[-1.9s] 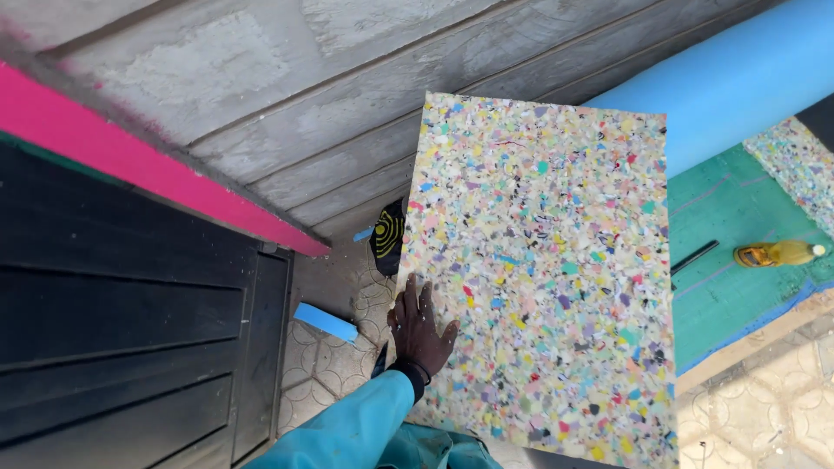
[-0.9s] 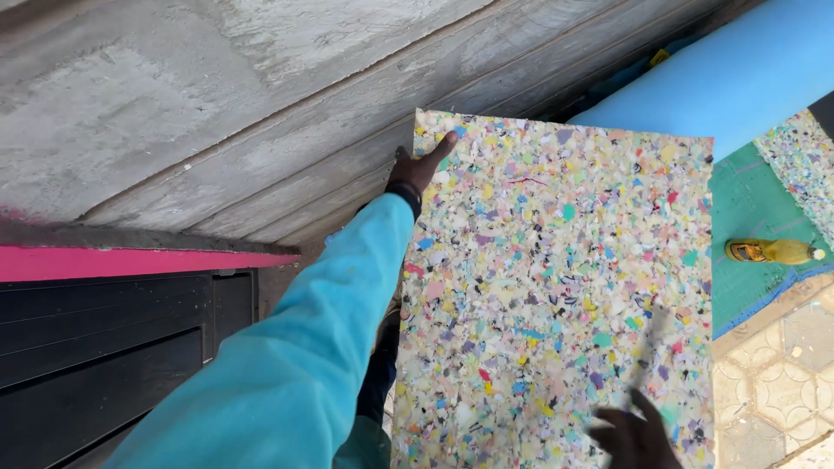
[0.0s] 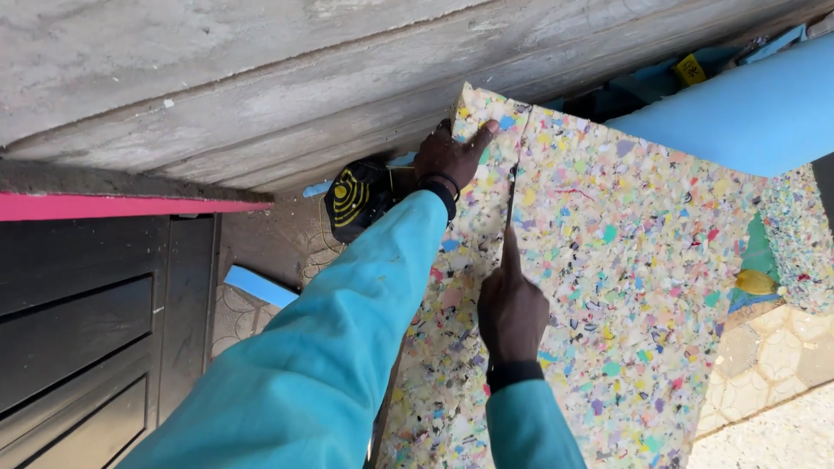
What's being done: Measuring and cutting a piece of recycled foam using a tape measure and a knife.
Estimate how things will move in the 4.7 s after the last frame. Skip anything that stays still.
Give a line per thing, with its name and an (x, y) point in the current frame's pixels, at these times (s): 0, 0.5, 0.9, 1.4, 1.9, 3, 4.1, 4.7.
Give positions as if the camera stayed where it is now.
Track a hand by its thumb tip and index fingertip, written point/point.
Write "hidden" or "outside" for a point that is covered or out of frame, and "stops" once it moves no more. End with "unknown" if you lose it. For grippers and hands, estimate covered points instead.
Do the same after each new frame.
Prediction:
thin knife blade: (511, 208) (503, 242) (497, 260) (488, 293) (495, 259) (487, 268) (468, 372) (472, 338)
multicoloured recycled foam sheet: (567, 293) (565, 292) (563, 289) (566, 289) (564, 292) (563, 290) (562, 302) (562, 323)
left hand: (494, 125)/(447, 130) (491, 120)/(451, 140) (490, 117)/(446, 135) (491, 122)/(444, 123) (455, 265)/(417, 240) (447, 253)/(420, 236) (433, 353)/(422, 338) (434, 365)/(408, 374)
right hand: (500, 278)/(509, 232) (491, 312)/(504, 269) (487, 322)/(496, 274) (475, 363)/(490, 319) (483, 317)/(491, 277) (472, 320)/(481, 276) (456, 434)/(468, 400) (462, 385)/(476, 349)

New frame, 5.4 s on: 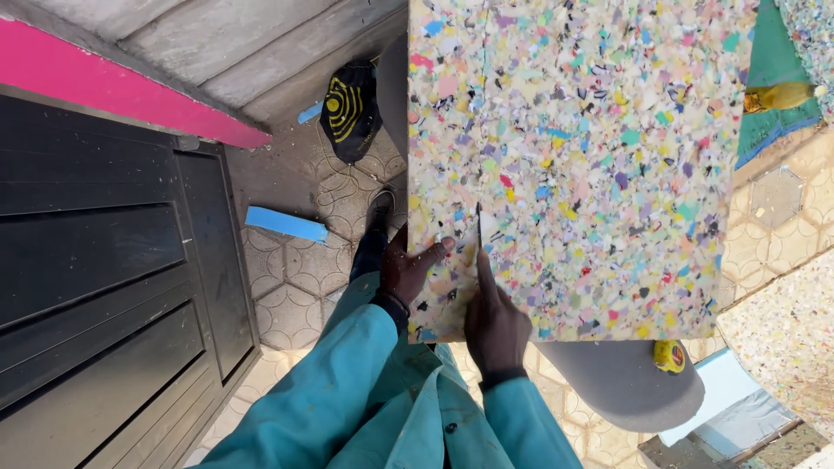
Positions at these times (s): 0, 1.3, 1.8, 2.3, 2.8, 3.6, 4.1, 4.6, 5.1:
thin knife blade: (480, 232) (474, 300) (471, 297) (504, 382) (543, 58) outside outside outside outside
multicoloured recycled foam sheet: (571, 98) (586, 163) (594, 175) (605, 149) (614, 92) outside stops
left hand: (456, 229)/(445, 226) (457, 308)/(440, 277) (480, 301)/(419, 256) (456, 308)/(435, 263) (473, 79)/(402, 40) (543, 17)/outside (539, 21)/outside (539, 21)/outside (547, 13)/outside
right hand: (478, 299)/(478, 256) (474, 361)/(479, 329) (470, 358)/(470, 324) (506, 390)/(517, 351) (528, 162)/(546, 112) outside outside outside outside

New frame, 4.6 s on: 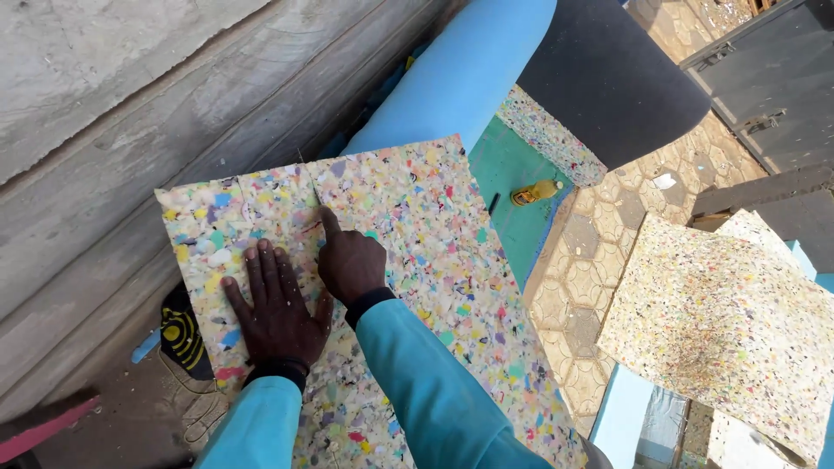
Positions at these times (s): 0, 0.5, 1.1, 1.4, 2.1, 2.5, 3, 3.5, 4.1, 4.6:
thin knife blade: (311, 182) (309, 172) (317, 195) (319, 199) (323, 206) (324, 206) (326, 212) stops
right hand: (330, 252)/(327, 214) (330, 242)/(322, 205) (335, 251)/(324, 211) (339, 252)/(329, 215) (346, 265)/(334, 226) (348, 268)/(335, 227) (349, 275)/(338, 233) (348, 275)/(338, 232) (346, 278)/(336, 233) (354, 283)/(340, 237)

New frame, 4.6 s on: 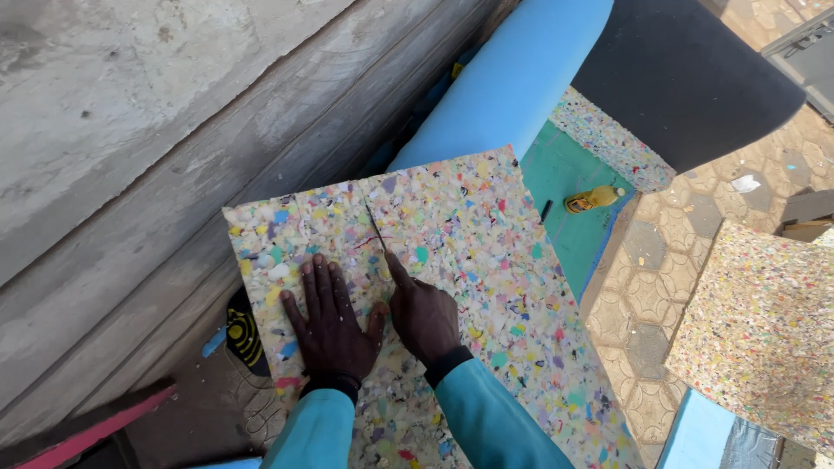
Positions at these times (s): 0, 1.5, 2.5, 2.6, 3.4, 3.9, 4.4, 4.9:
thin knife blade: (377, 229) (398, 273) (386, 259) (384, 251) (422, 353) (434, 390) (435, 389) (449, 433)
left hand: (381, 301)/(334, 262) (384, 300)/(333, 261) (366, 295)/(332, 260) (367, 294)/(332, 258) (367, 294)/(331, 259) (369, 294)/(332, 261) (409, 343)/(381, 303) (401, 336)/(386, 298)
right hand: (404, 299)/(390, 253) (425, 339)/(409, 295) (408, 311)/(394, 270) (401, 291)/(385, 251) (448, 417)/(437, 376) (457, 459)/(448, 414) (470, 466)/(455, 419) outside/(460, 463)

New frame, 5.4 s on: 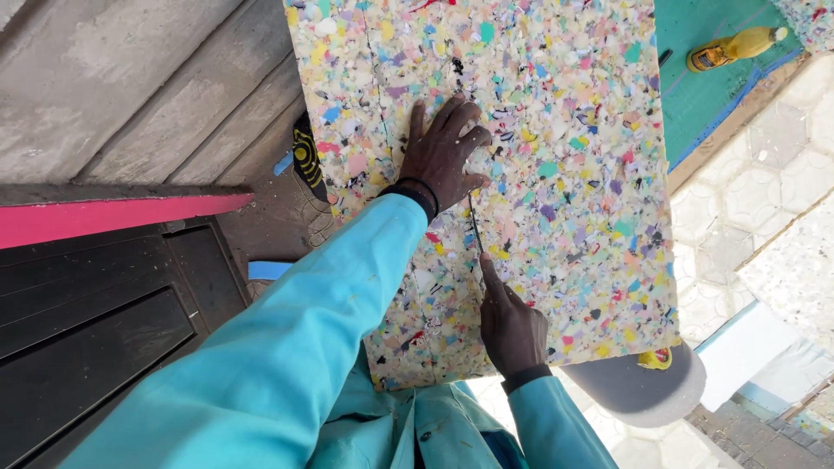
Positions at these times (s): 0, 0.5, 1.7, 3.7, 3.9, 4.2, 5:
thin knife blade: (476, 228) (480, 258) (481, 285) hidden (576, 211) (552, 53) outside
left hand: (484, 182)/(481, 148) (494, 176)/(485, 133) (457, 248)/(481, 230) (491, 177)/(477, 141) (508, 126)/(479, 71) (505, 112)/(468, 55) (503, 112)/(469, 53)
right hand: (491, 300)/(482, 257) (486, 328)/(496, 290) (487, 338)/(486, 300) unknown

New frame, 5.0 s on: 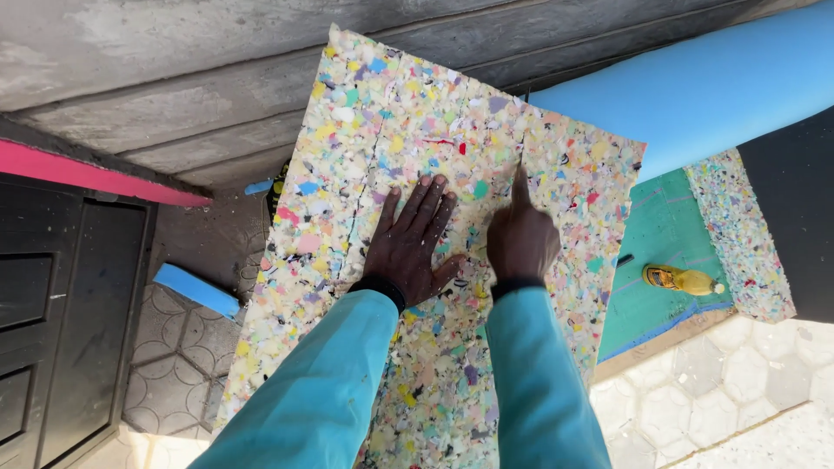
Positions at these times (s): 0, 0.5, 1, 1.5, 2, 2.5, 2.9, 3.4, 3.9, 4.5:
thin knife blade: (524, 137) (509, 188) (505, 208) (504, 218) (493, 227) (496, 243) (480, 303) (471, 334) (480, 303) (478, 310)
left hand: (465, 258)/(456, 196) (464, 256)/(453, 192) (463, 258)/(452, 193) (466, 258)/(455, 192) (460, 255)/(452, 191) (466, 251)/(455, 187) (466, 250)/(453, 189) (465, 250)/(452, 188) (451, 339)/(435, 277) (448, 323)/(436, 266)
right hand: (501, 213)/(508, 193) (492, 244)/(506, 204) (487, 264)/(502, 222) (493, 279)/(505, 242) (473, 281)/(489, 238) (480, 305)/(486, 274) (468, 369)/(485, 324) (452, 419)/(466, 370) (470, 362)/(482, 317) (464, 368)/(476, 325)

